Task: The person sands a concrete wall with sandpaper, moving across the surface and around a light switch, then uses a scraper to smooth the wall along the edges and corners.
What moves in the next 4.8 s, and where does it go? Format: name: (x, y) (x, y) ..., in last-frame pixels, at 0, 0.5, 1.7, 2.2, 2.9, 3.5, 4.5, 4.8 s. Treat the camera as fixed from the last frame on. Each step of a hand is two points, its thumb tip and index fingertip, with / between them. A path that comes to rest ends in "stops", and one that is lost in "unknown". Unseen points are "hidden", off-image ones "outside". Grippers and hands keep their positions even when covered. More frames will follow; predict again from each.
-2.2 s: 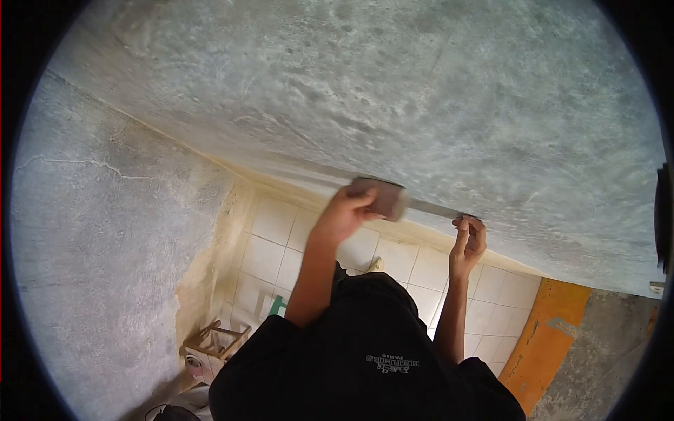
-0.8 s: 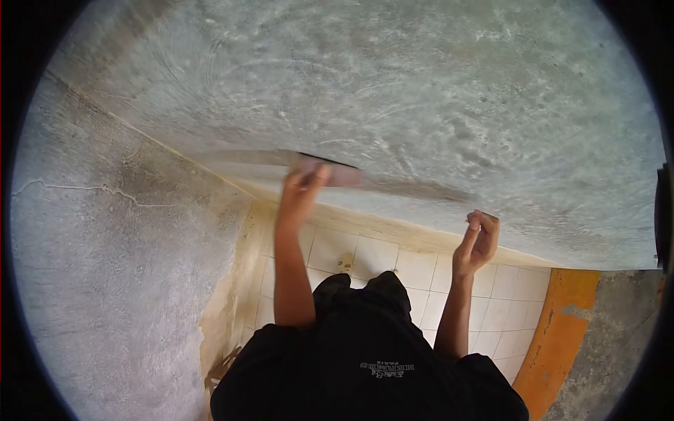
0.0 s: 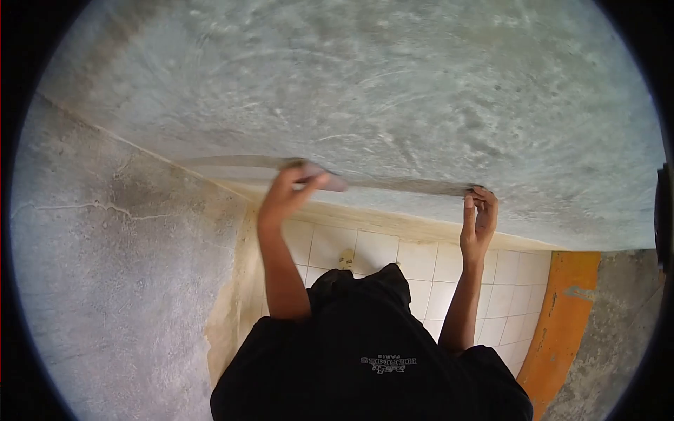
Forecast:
reddish-brown sandpaper sheet: (319, 177) (327, 197) (346, 207) (335, 209) stops
left hand: (330, 180)/(332, 179) (329, 198)/(330, 198) (345, 206)/(343, 206) (334, 205)/(333, 206) (325, 202)/(326, 204) stops
right hand: (469, 199)/(473, 188) (469, 199)/(471, 190) (465, 197)/(464, 190) stops

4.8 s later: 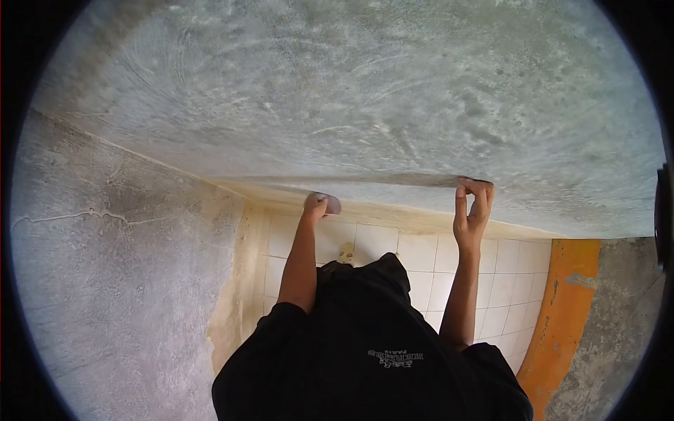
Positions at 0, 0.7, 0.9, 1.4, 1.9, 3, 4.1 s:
reddish-brown sandpaper sheet: (327, 203) (324, 202) (327, 203) (320, 202) (320, 201) (305, 199) (305, 201)
left hand: (325, 196)/(326, 198) (323, 196)/(325, 199) (324, 197)/(326, 199) (318, 195)/(320, 198) (324, 196)/(325, 199) (310, 196)/(310, 200) (306, 196)/(306, 198)

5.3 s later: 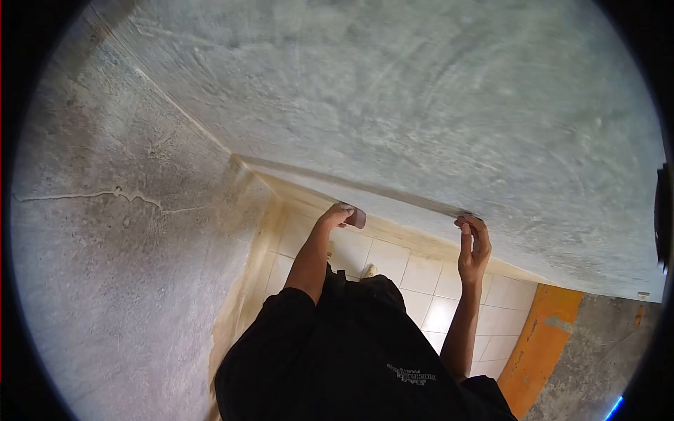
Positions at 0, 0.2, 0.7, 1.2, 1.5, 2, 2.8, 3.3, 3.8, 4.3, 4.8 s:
reddish-brown sandpaper sheet: (353, 215) (351, 215) (351, 213) (344, 210) (338, 208) (346, 212) (354, 208) (365, 211) (351, 206) (326, 197) (312, 189)
left hand: (354, 211)/(355, 210) (352, 210)/(354, 210) (350, 208)/(351, 208) (341, 204)/(343, 205) (335, 202)/(337, 202) (348, 206)/(349, 207) (357, 204)/(359, 198) (374, 212)/(374, 206) (361, 208)/(362, 203) (338, 198)/(338, 192) (325, 189)/(326, 183)
right hand: (468, 226)/(466, 217) (464, 224)/(461, 216) (456, 222)/(454, 214) (448, 217)/(445, 210) (446, 217)/(443, 210) (447, 216)/(443, 210) (472, 227)/(467, 221) (480, 229)/(477, 222) (481, 229)/(478, 222) (476, 229)/(473, 224) (431, 213)/(486, 212)

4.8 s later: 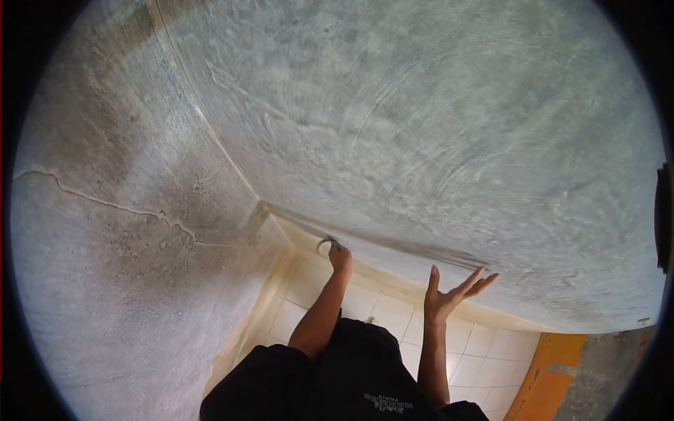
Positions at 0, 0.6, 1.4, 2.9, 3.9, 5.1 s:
reddish-brown sandpaper sheet: (330, 242) (320, 239) (313, 233) (285, 217) (300, 226) (440, 265)
left hand: (342, 243)/(342, 238) (331, 241)/(332, 237) (327, 237)/(324, 233) (295, 221)/(299, 216) (313, 232)/(317, 226) (467, 265)/(457, 250)
right hand: (438, 269)/(483, 266) (417, 260)/(484, 266) (425, 257)/(482, 267) (429, 258)/(482, 265) (428, 258)/(482, 265) (523, 303)/(539, 293)

